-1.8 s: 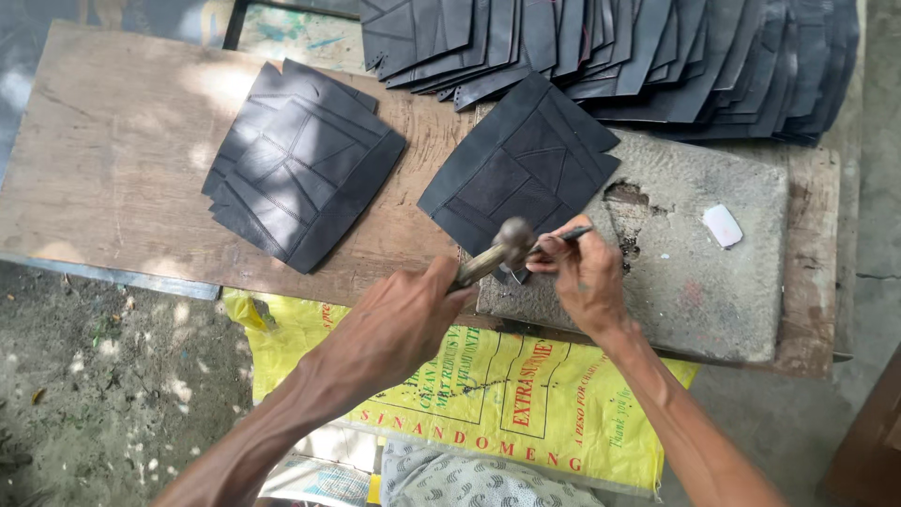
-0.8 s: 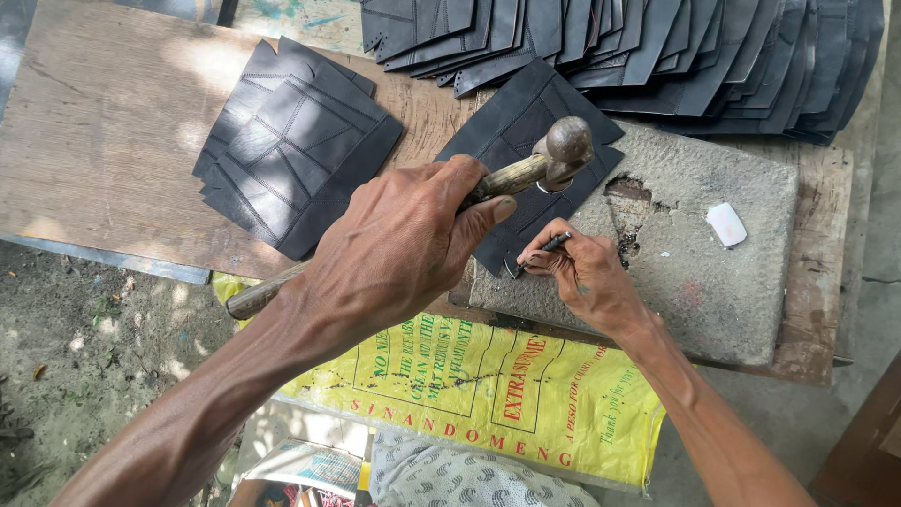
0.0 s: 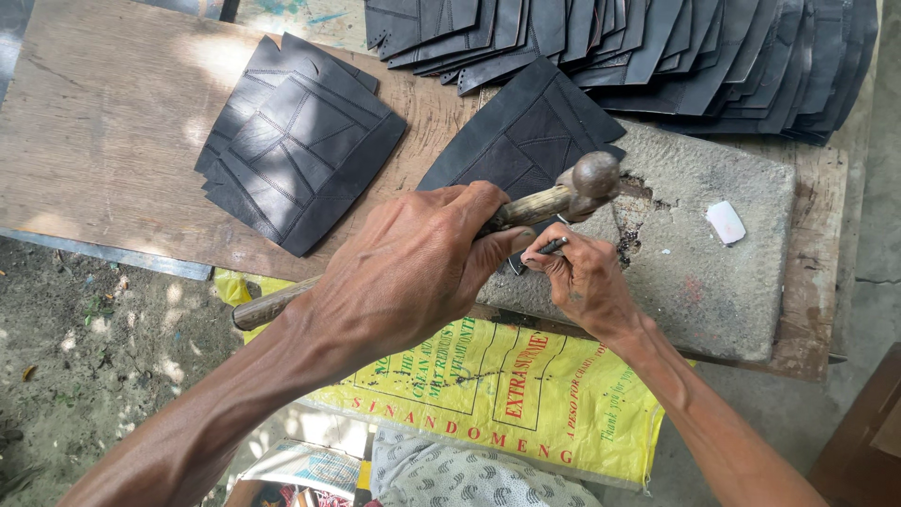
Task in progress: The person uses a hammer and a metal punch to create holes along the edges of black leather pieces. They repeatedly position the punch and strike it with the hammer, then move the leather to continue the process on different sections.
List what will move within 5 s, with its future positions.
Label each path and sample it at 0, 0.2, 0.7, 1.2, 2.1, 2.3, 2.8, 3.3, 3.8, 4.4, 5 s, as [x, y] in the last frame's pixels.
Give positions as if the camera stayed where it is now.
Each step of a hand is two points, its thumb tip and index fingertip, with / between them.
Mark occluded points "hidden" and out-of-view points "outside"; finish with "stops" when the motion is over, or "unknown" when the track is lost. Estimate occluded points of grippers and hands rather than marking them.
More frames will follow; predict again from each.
ball-peen hammer with wooden handle: [518, 213] [547, 199] [504, 229] [502, 223] [500, 244] [498, 241] [547, 216] [474, 220] [438, 223] [442, 222] [450, 212]
metal punch: [546, 249] [546, 248] [547, 245] [548, 243] hidden hidden hidden [561, 229] [544, 224] [539, 223] [530, 224]
left hand: [521, 245]/[476, 249] [548, 243]/[516, 229] [507, 257]/[463, 263] [509, 247]/[461, 253] [499, 270]/[461, 265] [502, 267]/[459, 265] [546, 255]/[512, 240] [464, 249]/[451, 255] [485, 246]/[454, 236] [488, 250]/[458, 238] [461, 244]/[429, 251]
right hand: [532, 253]/[532, 254] [542, 258]/[539, 249] [539, 247]/[534, 242] [542, 244]/[533, 239] [542, 241]/[532, 243] [546, 237]/[535, 240] [532, 249]/[533, 247] [548, 226]/[547, 235] [536, 220]/[530, 221] [532, 224]/[524, 229] [526, 228]/[518, 231]

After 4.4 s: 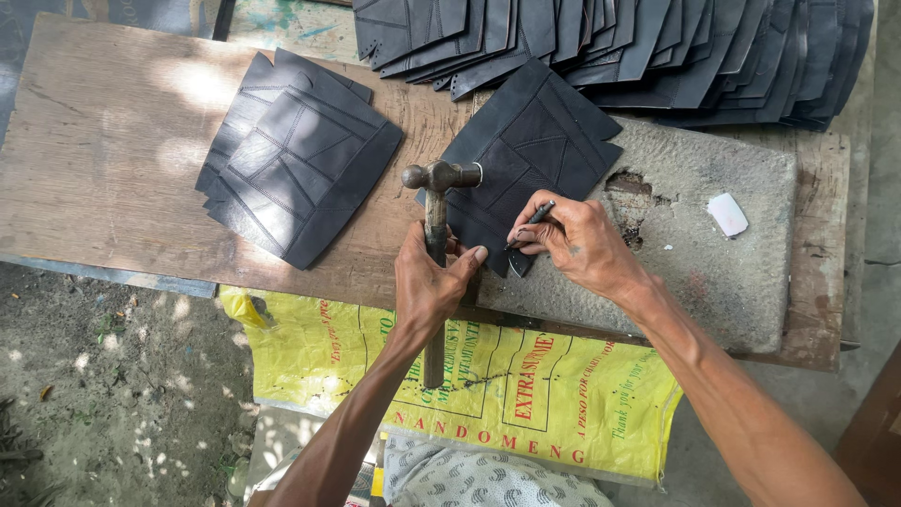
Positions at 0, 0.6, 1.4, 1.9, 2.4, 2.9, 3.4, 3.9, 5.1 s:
ball-peen hammer with wooden handle: [435, 228] [439, 219] [484, 228] [498, 237] [446, 260] [451, 223] [454, 231] [477, 239] [470, 247]
metal punch: [532, 224] [522, 226] [528, 228] [534, 235] [541, 241] [532, 248] [533, 248] [524, 251] [542, 237]
left hand: [483, 253]/[452, 243] [451, 250]/[420, 259] [501, 259]/[469, 245] [488, 263]/[458, 262] [450, 278]/[421, 286] [445, 251]/[427, 253] [452, 258]/[424, 264] [473, 268]/[441, 272] [463, 277]/[439, 280]
right hand: [525, 226]/[517, 231] [519, 230]/[512, 233] [519, 233]/[513, 236] [527, 241]/[520, 233] [530, 243]/[526, 246] [525, 251]/[518, 254] [529, 253]/[521, 255] [522, 259]/[516, 254] [531, 246]/[517, 239]

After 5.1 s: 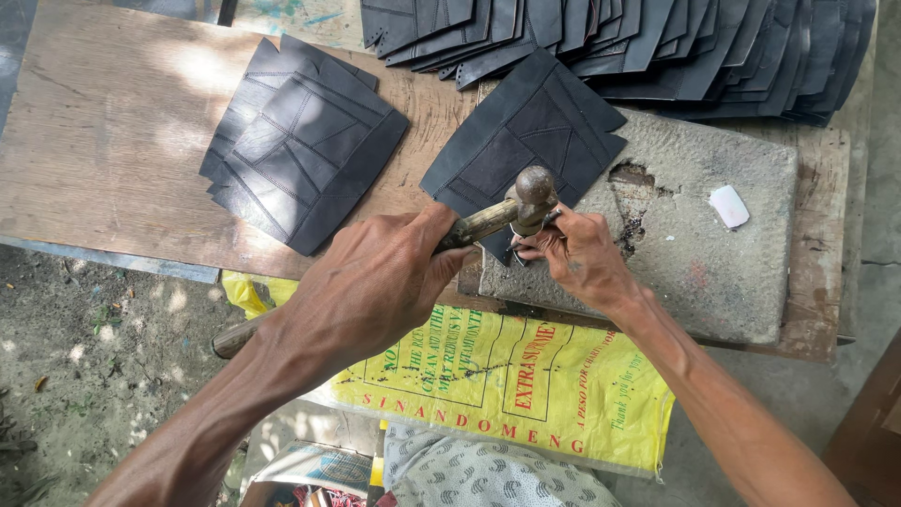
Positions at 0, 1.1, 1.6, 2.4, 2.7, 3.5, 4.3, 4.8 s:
ball-peen hammer with wooden handle: [473, 225] [468, 211] [466, 212] [415, 252] [367, 252] [351, 254] stops
metal punch: [543, 225] [548, 227] [544, 230] [558, 220] [562, 231] [523, 390] [816, 209] [736, 248]
black patchwork leather piece: [527, 146] [527, 146] [527, 146] [527, 146] [527, 146] [569, 136] [498, 171] [495, 179]
left hand: [464, 259]/[440, 262] [467, 245]/[434, 253] [469, 246]/[435, 252] [412, 272]/[402, 272] [400, 252]/[385, 233] [418, 118]/[423, 72] [428, 134]/[445, 116] [456, 262]/[455, 231]
right hand: [533, 234]/[518, 226] [537, 227]/[535, 237] [529, 231]/[528, 232] [552, 210]/[547, 228] [566, 220]/[552, 233] [515, 394]/[506, 399] [814, 205]/[805, 205] [741, 250]/[731, 246]

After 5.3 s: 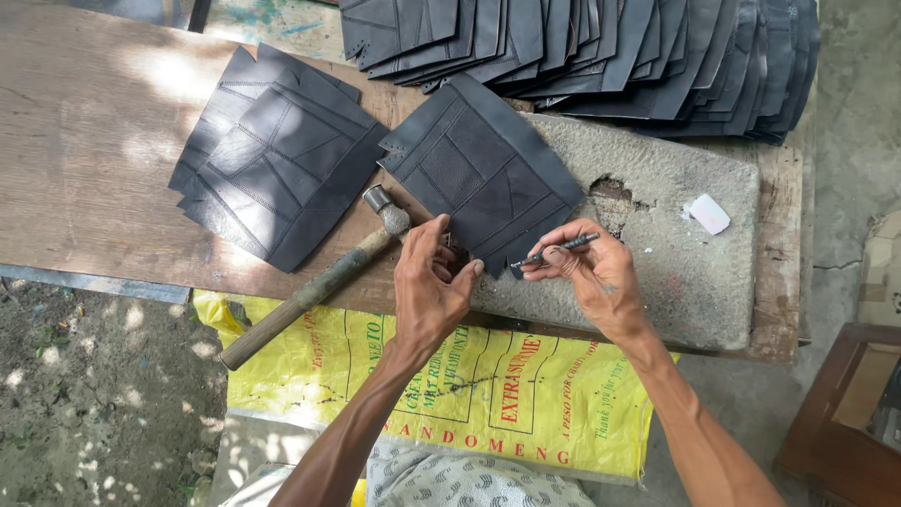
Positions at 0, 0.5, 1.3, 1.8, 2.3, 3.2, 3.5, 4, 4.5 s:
ball-peen hammer with wooden handle: [331, 280] [331, 280] [343, 266] [435, 244] [625, 264] [504, 241] [509, 241] [620, 239] [529, 249]
metal punch: [556, 249] [532, 248] [528, 252] [521, 253] [525, 248] [533, 240] hidden hidden hidden
left hand: [478, 264]/[447, 212] [405, 252]/[390, 218] [376, 255]/[355, 250] [432, 269]/[415, 276] [572, 268]/[557, 232] [478, 270]/[455, 276] [480, 270]/[459, 276] [546, 267]/[518, 255] [499, 273]/[467, 273]
right hand: [549, 251]/[543, 245] [523, 251]/[520, 255] [520, 255]/[518, 256] [512, 258]/[510, 255] [507, 264]/[504, 257] [524, 243]/[511, 229] [518, 243]/[511, 239] [525, 248]/[529, 250] [522, 255]/[517, 252]

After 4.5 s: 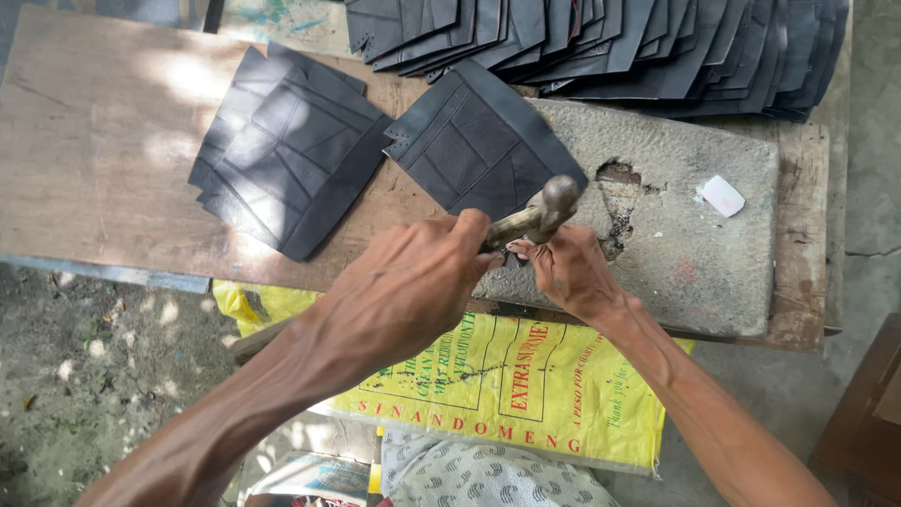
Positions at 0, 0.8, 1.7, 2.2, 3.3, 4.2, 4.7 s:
ball-peen hammer with wooden handle: [504, 230] [485, 213] [484, 226] [489, 223] [443, 229] [510, 191] [508, 194]
left hand: [494, 260]/[464, 260] [478, 247]/[450, 249] [484, 254]/[448, 257] [489, 252]/[454, 256] [440, 239]/[423, 244] [521, 217]/[477, 219] [517, 220]/[474, 222]
right hand: [527, 243]/[522, 241] [525, 229]/[517, 222] [540, 216]/[526, 214] [533, 223]/[526, 227] [543, 234]/[538, 241] [536, 242]/[531, 244] [537, 241]/[529, 241]

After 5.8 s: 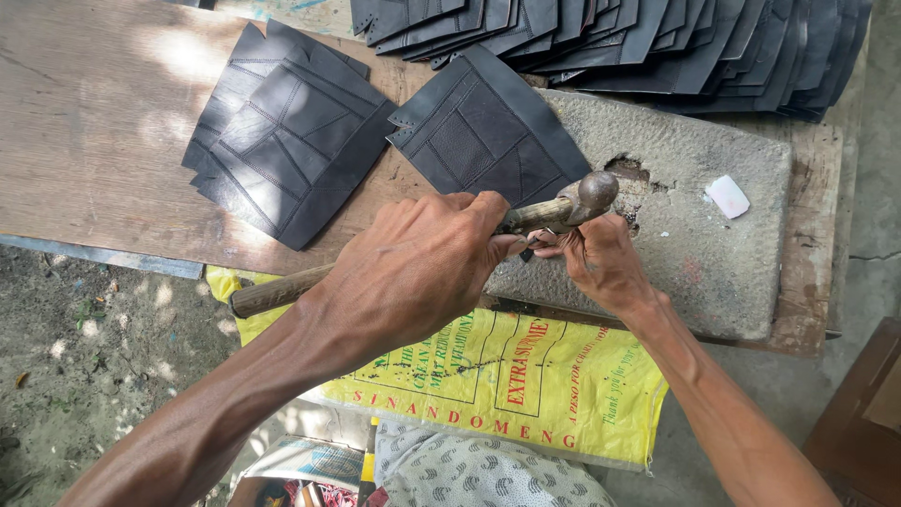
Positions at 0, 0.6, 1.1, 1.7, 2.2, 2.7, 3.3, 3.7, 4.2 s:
ball-peen hammer with wooden handle: [514, 221] [564, 196] [518, 214] [516, 214] [544, 215] [514, 213] [627, 182] [417, 256] [330, 278]
metal punch: [549, 237] [548, 234] [547, 233] [548, 234] [547, 233] [546, 233] [563, 221] [575, 212] [528, 305]
left hand: [515, 245]/[478, 241] [553, 236]/[527, 204] [513, 240]/[480, 243] [513, 243]/[481, 241] [557, 229]/[523, 226] [508, 238]/[469, 243] [606, 241]/[585, 187] [418, 275]/[413, 266] [444, 216]/[444, 189]
right hand: [550, 224]/[536, 230] [555, 243]/[552, 240] [548, 223]/[542, 224] [546, 224]/[535, 225] [550, 230]/[551, 237] [546, 221]/[541, 217] [550, 228]/[548, 232] [578, 194]/[569, 209] [519, 311]/[515, 312]

